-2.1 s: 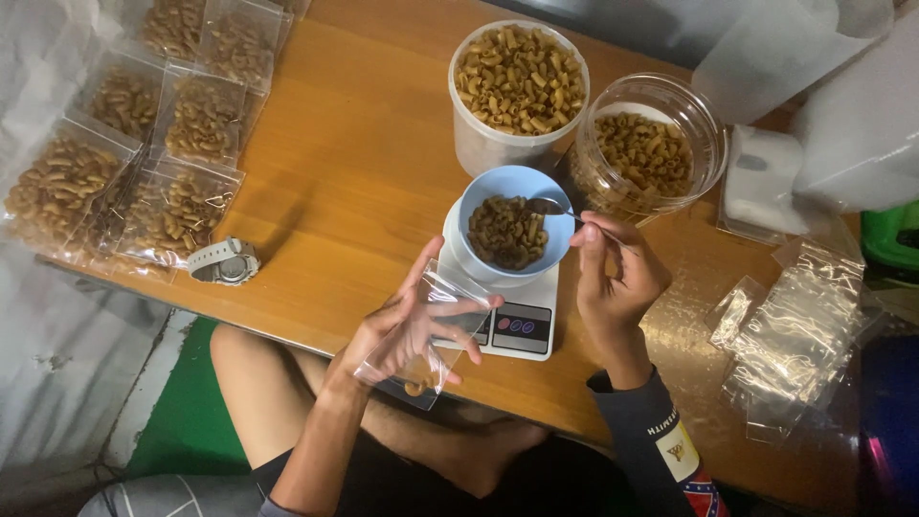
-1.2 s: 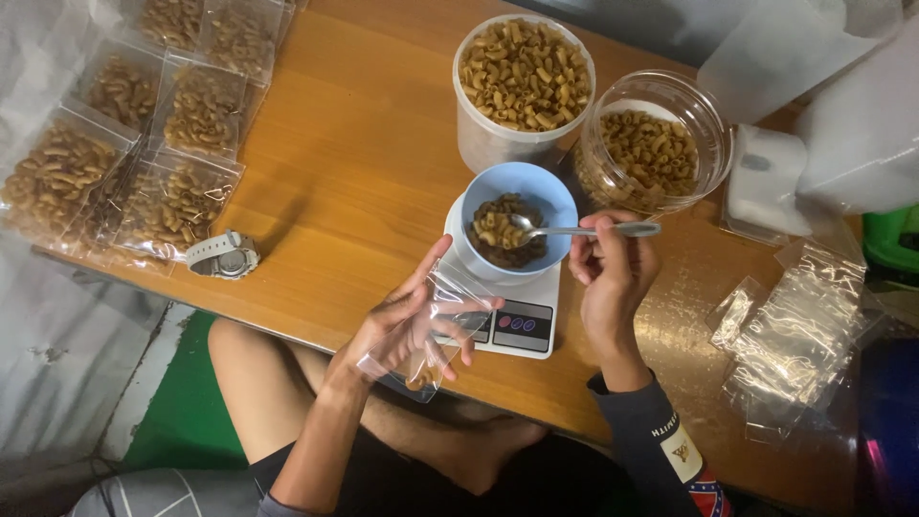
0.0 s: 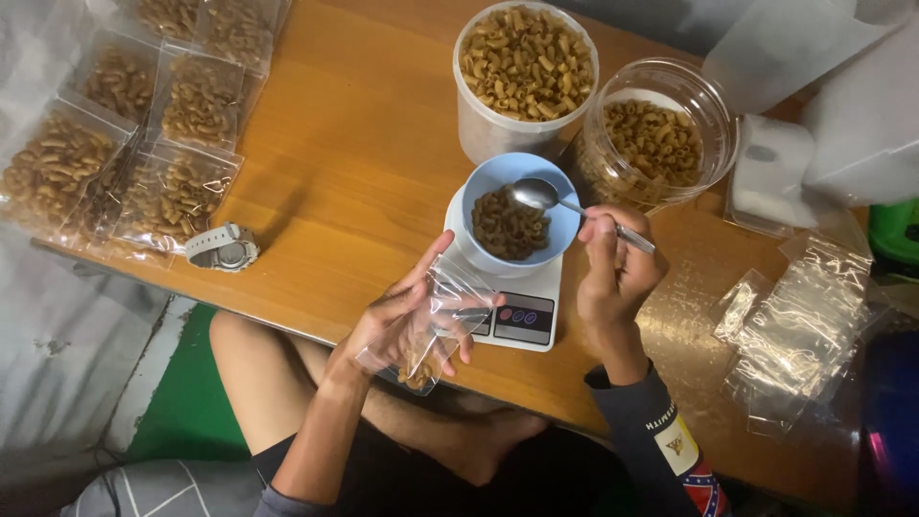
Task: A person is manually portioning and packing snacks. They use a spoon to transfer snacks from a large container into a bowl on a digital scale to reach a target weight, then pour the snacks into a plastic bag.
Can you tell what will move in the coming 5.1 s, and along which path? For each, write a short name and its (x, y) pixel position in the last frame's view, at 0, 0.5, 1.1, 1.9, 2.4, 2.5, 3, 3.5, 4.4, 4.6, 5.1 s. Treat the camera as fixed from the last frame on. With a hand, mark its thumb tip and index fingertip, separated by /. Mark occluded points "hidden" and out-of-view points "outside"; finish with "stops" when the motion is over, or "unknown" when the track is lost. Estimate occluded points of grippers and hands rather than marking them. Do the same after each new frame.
metal spoon: (573, 208) (558, 227) (554, 245) (560, 228) (564, 232) (549, 251) (566, 207) (567, 217) (565, 207) (556, 226) (567, 221)
right hand: (606, 218)/(590, 213) (599, 214)/(580, 218) (591, 237)/(574, 241) (586, 213)/(568, 220) (610, 221)/(589, 223) (587, 242)/(568, 245) (592, 210)/(577, 209) (609, 208)/(592, 212) (595, 209)/(575, 211) (579, 213)/(563, 219) (610, 211)/(593, 214)

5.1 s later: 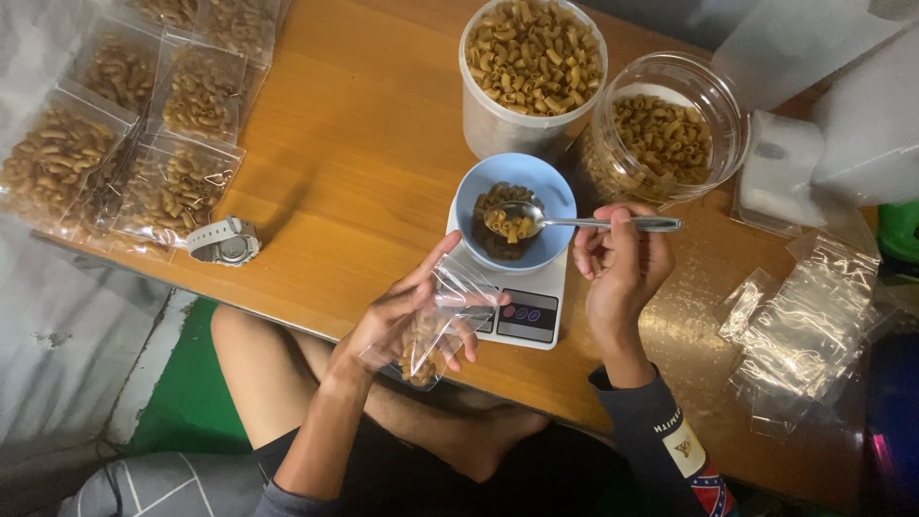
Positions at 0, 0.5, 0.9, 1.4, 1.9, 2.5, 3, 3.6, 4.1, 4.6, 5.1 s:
metal spoon: (574, 221) (542, 255) (546, 260) (559, 227) (568, 233) (574, 207) (565, 227) (536, 272) (567, 219) (571, 223) (553, 252)
right hand: (618, 212)/(600, 214) (579, 251)/(558, 252) (586, 262)/(566, 261) (581, 220)/(563, 226) (611, 221)/(592, 225) (602, 216)/(583, 212) (600, 215)/(582, 222) (566, 263)/(547, 270) (590, 214)/(571, 219) (617, 212)/(597, 220) (596, 247)/(574, 248)

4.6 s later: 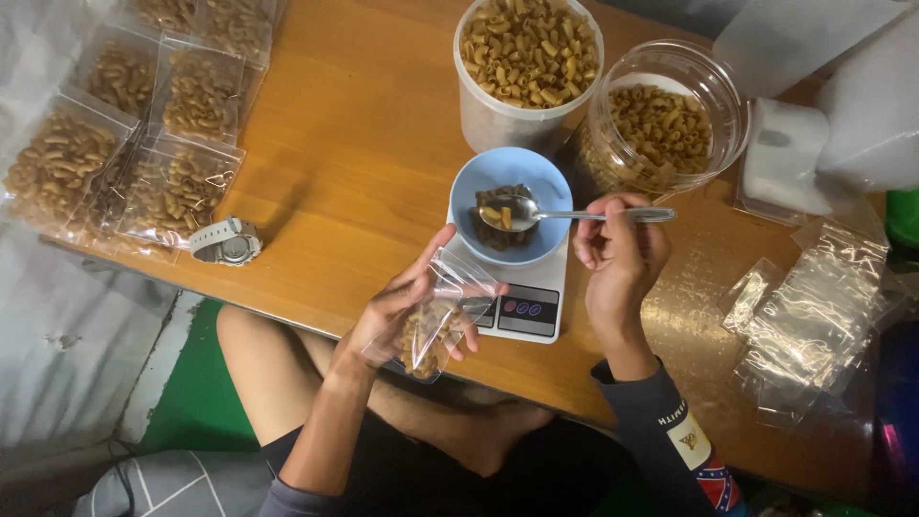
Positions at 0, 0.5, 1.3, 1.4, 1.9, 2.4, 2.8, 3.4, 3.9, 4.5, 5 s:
metal spoon: (569, 214) (550, 243) (558, 219) (560, 220) (551, 236) (551, 221) (560, 214) (536, 248) (575, 206) (570, 199) (564, 214)
left hand: (427, 280)/(453, 225) (424, 277)/(454, 221) (424, 278)/(452, 224) (425, 279)/(452, 225) (423, 276)/(453, 221) (424, 277)/(451, 223) (428, 275)/(456, 223) (416, 274)/(442, 216) (414, 279)/(462, 231) (417, 278)/(466, 236) (421, 277)/(465, 254)
right hand: (614, 201)/(594, 210) (593, 236)/(571, 238) (594, 204)/(577, 211) (603, 205)/(584, 213) (594, 234)/(573, 229) (580, 207)/(563, 217) (606, 201)/(585, 207) (576, 241)/(555, 245) (612, 206)/(592, 210) (596, 202)/(581, 205) (600, 203)/(583, 210)

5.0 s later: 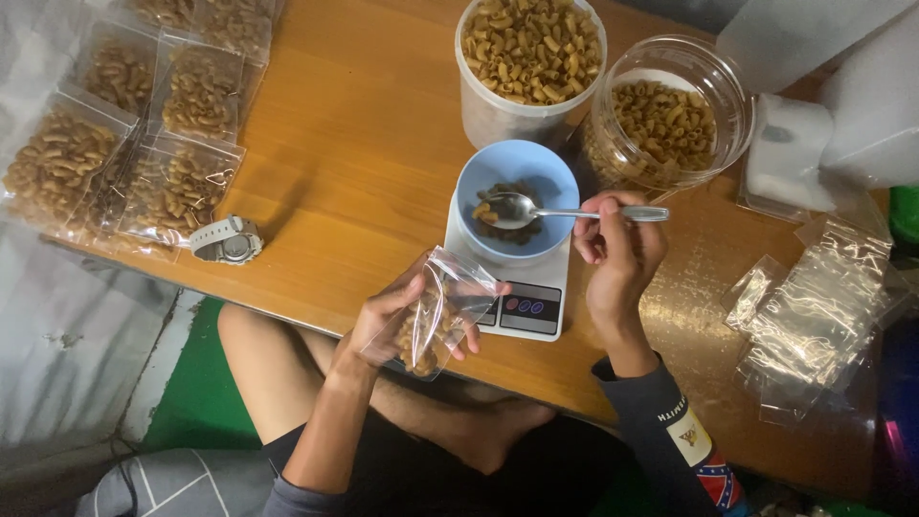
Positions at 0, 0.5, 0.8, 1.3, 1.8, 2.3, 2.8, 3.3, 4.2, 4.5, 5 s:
metal spoon: (569, 213) (548, 248) (577, 201) (564, 211) (545, 241) (570, 199) (568, 209) (557, 233) (573, 210) (546, 243) (566, 209)
left hand: (425, 277)/(468, 254) (424, 273)/(465, 257) (422, 276)/(461, 241) (419, 276)/(470, 238) (419, 274)/(467, 246) (417, 277)/(469, 236) (416, 278)/(471, 242) (419, 275)/(470, 238) stops
right hand: (606, 202)/(588, 208) (586, 243)/(564, 244) (595, 209)/(582, 209) (602, 201)/(581, 207) (585, 233)/(563, 242) (594, 198)/(577, 201) (611, 196)/(590, 206) (597, 231)/(577, 232) (620, 198)/(599, 204) (580, 229)/(561, 237) (586, 203)/(572, 205)

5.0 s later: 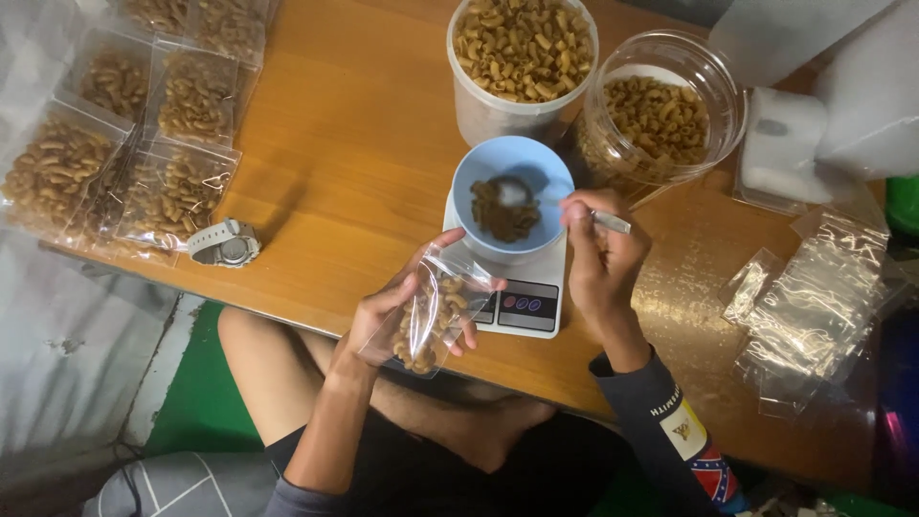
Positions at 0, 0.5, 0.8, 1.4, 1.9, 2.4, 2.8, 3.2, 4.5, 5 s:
metal spoon: (560, 205) (565, 209) (540, 251) (551, 216) (562, 224) (571, 192) (558, 212) (555, 232) (559, 226) (567, 195)
right hand: (580, 199)/(566, 201) (608, 193)/(588, 202) (573, 239)/(556, 245) (581, 202)/(564, 213) (603, 214)/(583, 223) (593, 202)/(576, 202) (599, 196)/(580, 207) (597, 222)/(577, 230) (601, 214)/(580, 220) (592, 197)/(574, 199)

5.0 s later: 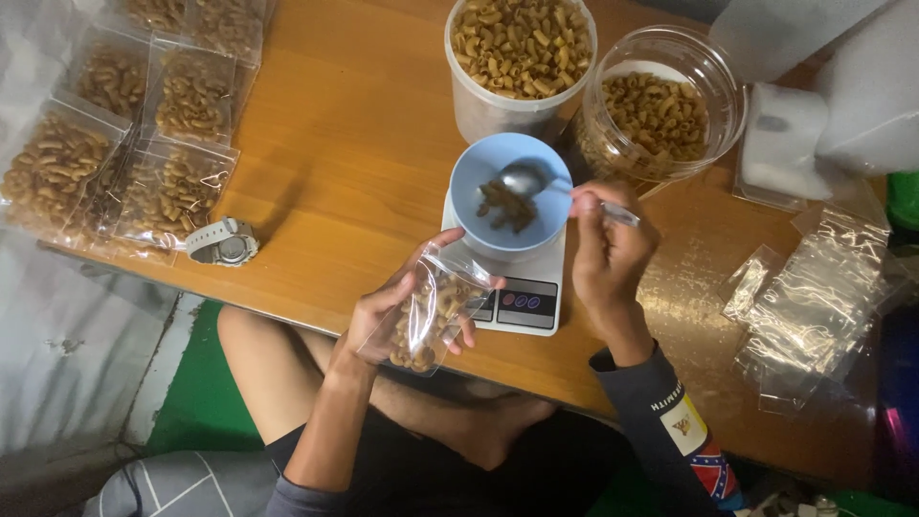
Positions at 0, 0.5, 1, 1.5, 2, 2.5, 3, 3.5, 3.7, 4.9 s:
metal spoon: (566, 192) (561, 209) (555, 229) (546, 221) (565, 213) (577, 189) (552, 217) (549, 237) (545, 236) (553, 234)
right hand: (591, 194)/(572, 197) (602, 194)/(585, 201) (592, 232)/(571, 230) (575, 212)/(556, 218) (611, 204)/(591, 209) (603, 199)/(585, 196) (588, 202)/(570, 213) (590, 232)/(569, 233) stops

